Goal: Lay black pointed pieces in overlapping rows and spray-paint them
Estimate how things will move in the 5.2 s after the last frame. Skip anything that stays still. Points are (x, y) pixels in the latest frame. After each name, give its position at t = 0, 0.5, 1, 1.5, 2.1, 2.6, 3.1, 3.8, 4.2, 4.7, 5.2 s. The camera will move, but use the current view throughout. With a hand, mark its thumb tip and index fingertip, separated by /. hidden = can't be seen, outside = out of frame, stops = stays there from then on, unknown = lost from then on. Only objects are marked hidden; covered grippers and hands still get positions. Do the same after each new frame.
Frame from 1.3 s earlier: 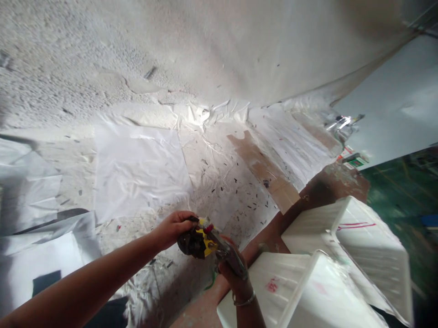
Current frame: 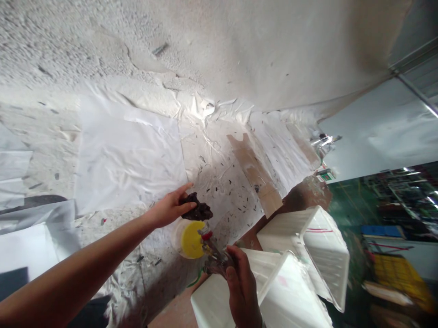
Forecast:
dark crumpled rag: (197, 209) (201, 223) (203, 228) (202, 188) (185, 199) stops
bunch of black fabric pieces: (96, 312) (96, 312) (96, 312) (96, 312) (96, 312) (96, 312) (96, 312) outside hidden outside outside
left hand: (196, 205)/(198, 190) (205, 226)/(213, 217) (205, 235)/(212, 219) (203, 193)/(196, 181) (153, 225)/(159, 219) outside outside unknown
right hand: (230, 266)/(228, 248) (228, 267)/(218, 256) (228, 270)/(219, 258) (227, 269)/(220, 253) (236, 267)/(232, 238) outside/(240, 286) outside outside unknown

